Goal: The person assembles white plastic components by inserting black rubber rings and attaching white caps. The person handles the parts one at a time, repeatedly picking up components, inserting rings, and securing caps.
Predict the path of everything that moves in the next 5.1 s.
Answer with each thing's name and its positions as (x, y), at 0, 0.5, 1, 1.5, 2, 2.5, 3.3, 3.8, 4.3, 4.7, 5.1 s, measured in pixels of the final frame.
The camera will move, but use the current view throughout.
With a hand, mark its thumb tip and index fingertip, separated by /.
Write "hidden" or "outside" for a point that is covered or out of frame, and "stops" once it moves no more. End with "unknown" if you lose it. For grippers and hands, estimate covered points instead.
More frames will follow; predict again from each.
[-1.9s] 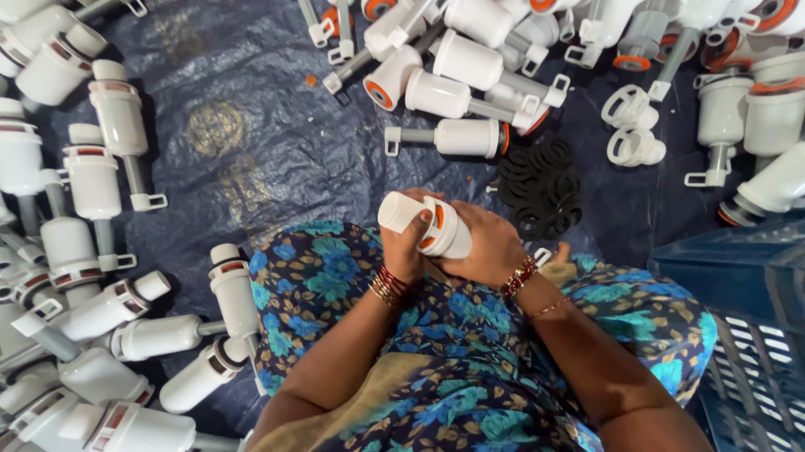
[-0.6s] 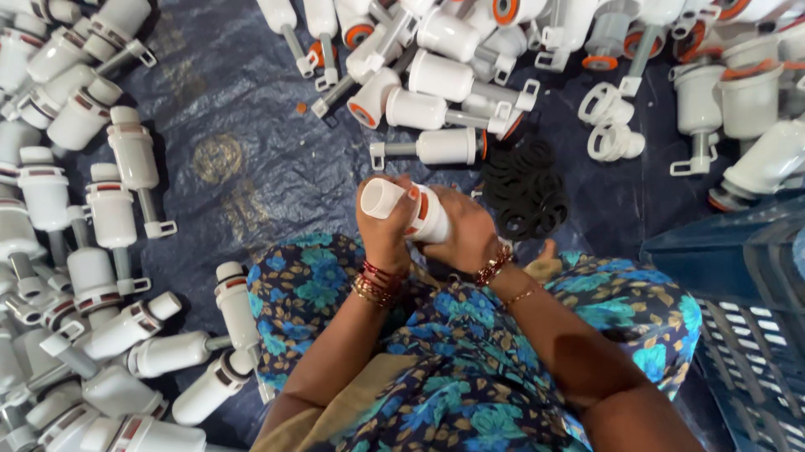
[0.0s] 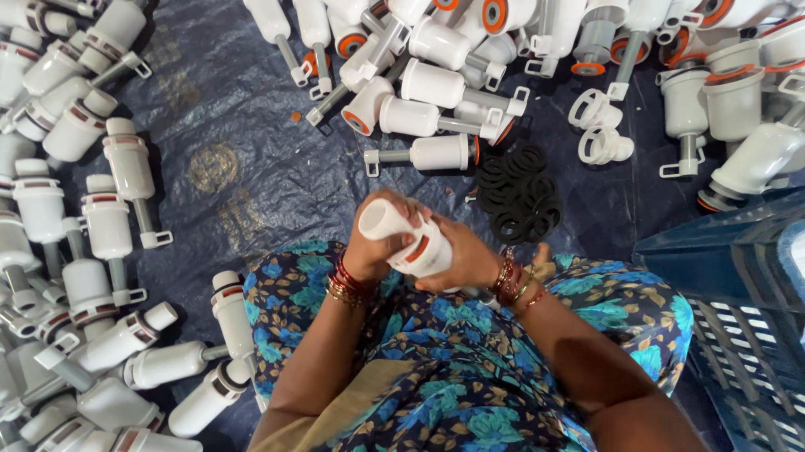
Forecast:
white valve body with grey stem: (428, 251) (423, 231) (423, 240) (417, 234) (419, 236) (419, 240) (435, 315) (419, 239) (436, 232) (428, 228) (429, 228)
white slotted threaded cap: (391, 226) (385, 212) (386, 217) (380, 219) (379, 224) (382, 235) (392, 351) (404, 239) (441, 227) (432, 223) (431, 223)
left hand: (414, 241)/(405, 215) (399, 208)/(389, 191) (419, 220)/(405, 200) (402, 213)/(386, 196) (403, 219)/(388, 200) (409, 234)/(391, 212) (438, 342)/(414, 324) (440, 242)/(421, 220) (456, 246)/(443, 210) (450, 239)/(433, 203) (447, 240)/(431, 203)
right hand: (420, 287)/(412, 221) (415, 258)/(428, 198) (411, 270)/(410, 209) (412, 264)/(417, 203) (410, 261)/(418, 202) (403, 263)/(413, 213) (407, 322)/(411, 271) (426, 257)/(419, 195) (499, 202)/(519, 167) (520, 189)/(531, 180) (528, 171)/(540, 171)

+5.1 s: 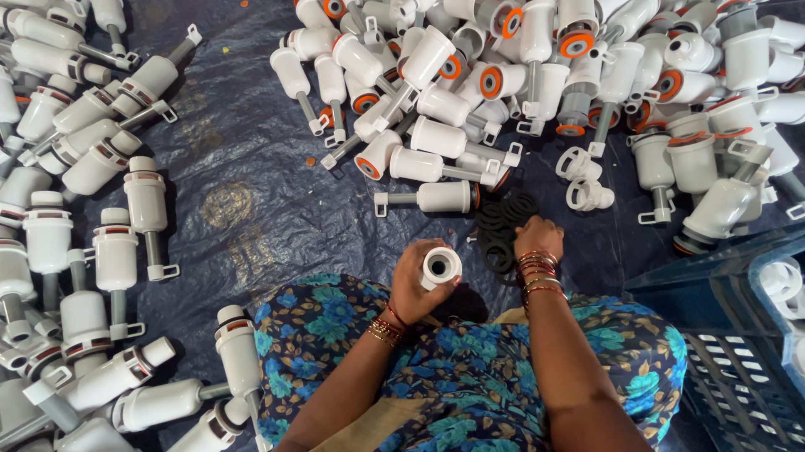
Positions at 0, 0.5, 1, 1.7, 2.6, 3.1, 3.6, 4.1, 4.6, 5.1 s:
white valve body with grey stem: (439, 270) (437, 273) (438, 269) (441, 256) (442, 251) (436, 262) (214, 275) hidden hidden hidden
white slotted threaded cap: (441, 265) (440, 268) (440, 263) (442, 253) (442, 244) (438, 253) (224, 274) hidden hidden hidden
black rubber ring: hidden (522, 223) (519, 213) (440, 252) (441, 249) (434, 261) (218, 275) hidden hidden hidden
white valve body with grey stem and orange seal: (440, 197) (440, 197) (440, 197) (440, 197) (440, 197) (440, 197) (440, 197) (429, 200) (430, 210) (440, 204)
left hand: (456, 281)/(441, 247) (456, 284)/(441, 250) (457, 280)/(438, 246) (434, 263)/(433, 232) (426, 251)/(433, 227) (441, 273)/(423, 233) (262, 256)/(205, 243) (396, 253)/(378, 233) (417, 253)/(410, 243) (410, 246)/(403, 231)
right hand: (517, 228)/(528, 228) (514, 244)/(513, 237) (527, 206)/(530, 198) (454, 259)/(446, 234) (438, 264)/(444, 227) (434, 276)/(441, 230) (482, 248)/(497, 197) (440, 228)/(442, 189) (444, 231)/(444, 195) (433, 219)/(439, 203)

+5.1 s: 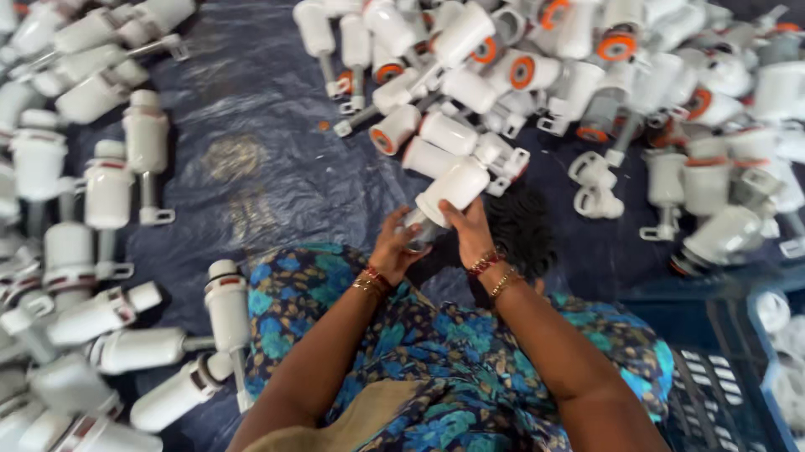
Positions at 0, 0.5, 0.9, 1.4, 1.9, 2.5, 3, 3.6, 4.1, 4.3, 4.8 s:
white valve body with grey stem and orange seal: (453, 191) (440, 222) (442, 228) (430, 232) (426, 229) (428, 229) (428, 221) (438, 203) (442, 208) (441, 208) (438, 220)
white slotted threaded cap: (597, 203) (597, 203) (614, 207) (602, 198) (467, 251) (435, 267) (433, 261) (440, 243) (438, 252) (436, 255) (433, 272)
left hand: (413, 229)/(406, 213) (406, 229)/(398, 222) (411, 235)/(411, 226) (402, 231)/(411, 219) (419, 241)/(426, 228) (430, 254)/(441, 241) (435, 252)/(445, 236) (431, 255)/(434, 239) (437, 263)/(437, 243) (440, 266)/(441, 244) (433, 271)/(437, 252)
right hand: (442, 205)/(448, 189) (571, 218)/(574, 188) (609, 212)/(618, 211) (610, 204)/(602, 180) (491, 248)/(479, 233) (478, 249)/(462, 240) (466, 252)/(462, 238) (454, 256)/(457, 237) (451, 266)/(461, 249) (446, 267)/(454, 249) (444, 271)/(449, 254)

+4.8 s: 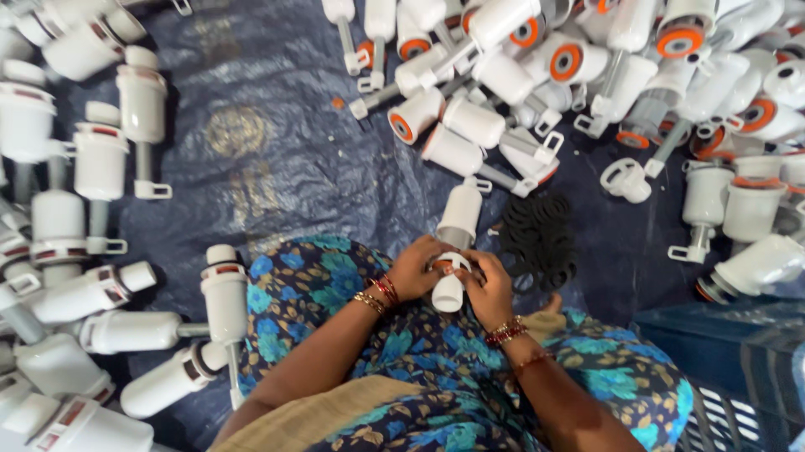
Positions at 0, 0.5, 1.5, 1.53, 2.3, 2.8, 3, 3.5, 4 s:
white valve body with grey stem and orange seal: (459, 220) (453, 221) (436, 223) (436, 223) (443, 218) (446, 245) (460, 248) (463, 252) (453, 254)
white slotted threaded cap: (449, 281) (440, 286) (426, 271) (427, 271) (429, 263) (385, 246) (381, 238) (415, 226) (409, 225)
left hand: (447, 269)/(453, 250) (437, 273)/(446, 258) (413, 261)/(414, 247) (413, 261)/(414, 247) (427, 287)/(422, 242) (358, 246)/(392, 228) (345, 221)/(398, 216) (427, 218)/(435, 207) (427, 221)/(429, 204)
right hand: (458, 270)/(466, 253) (446, 273)/(457, 254) (446, 272)/(458, 250) (447, 272)/(460, 250) (448, 267)/(463, 245) (443, 284)/(474, 223) (476, 271)/(477, 226) (464, 282)/(478, 234) (452, 277)/(465, 227)

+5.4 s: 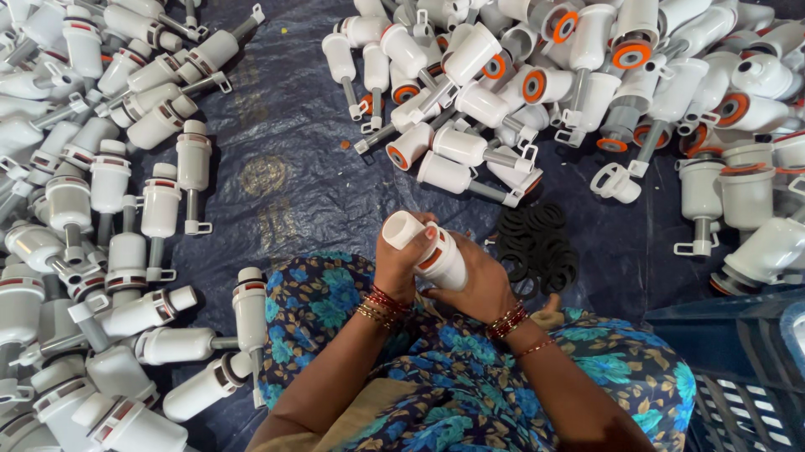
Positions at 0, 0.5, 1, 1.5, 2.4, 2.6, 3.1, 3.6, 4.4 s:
white valve body with grey stem and orange seal: (443, 262) (449, 258) (462, 270) (463, 277) (468, 286) (465, 272) (469, 287) stops
white slotted threaded cap: (410, 236) (419, 230) (431, 238) (430, 245) (436, 258) (430, 248) (432, 258) (432, 258) (439, 260)
left hand: (430, 234)/(426, 220) (441, 232)/(428, 218) (452, 252)/(444, 217) (452, 254)/(440, 230) (459, 271)/(449, 242) (456, 260)/(437, 232) (461, 264)/(448, 238) (460, 265)/(445, 243) (464, 270)/(454, 247)
right hand: (428, 295)/(445, 234) (435, 286)/(452, 234) (446, 308)/(450, 245) (444, 310)/(452, 249) (449, 319)/(455, 259) (445, 297)/(464, 244) (451, 325)/(449, 252) (449, 315)/(457, 254) (450, 319)/(459, 253)

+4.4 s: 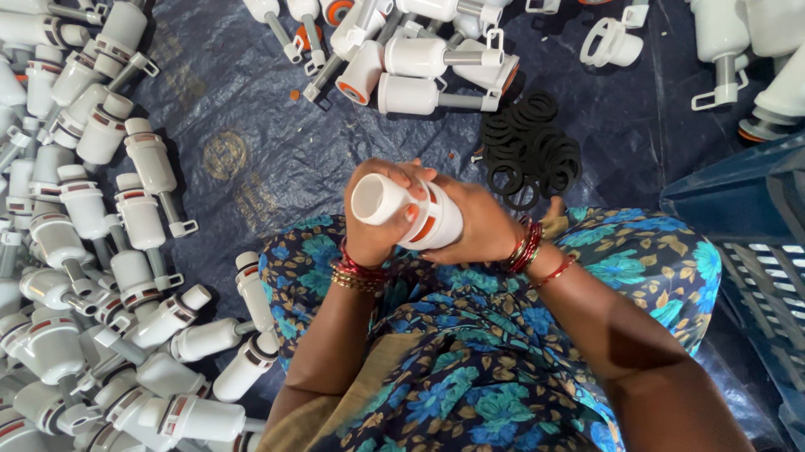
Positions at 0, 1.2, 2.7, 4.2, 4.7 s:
white valve body with grey stem and orange seal: (436, 218) (420, 256) (417, 258) (421, 181) (418, 177)
white slotted threaded cap: (387, 203) (370, 234) (368, 262) (423, 174) (420, 172)
black rubber ring: hidden hidden hidden (537, 123) (483, 119)
left hand: (418, 207)/(402, 183) (391, 247)/(383, 214) (402, 272)/(389, 250) (410, 189)/(426, 152) (390, 180)/(422, 149)
right hand: (425, 258)/(417, 183) (433, 291)/(396, 220) (415, 286)/(392, 223) (523, 157)/(527, 140) (502, 133)/(506, 111)

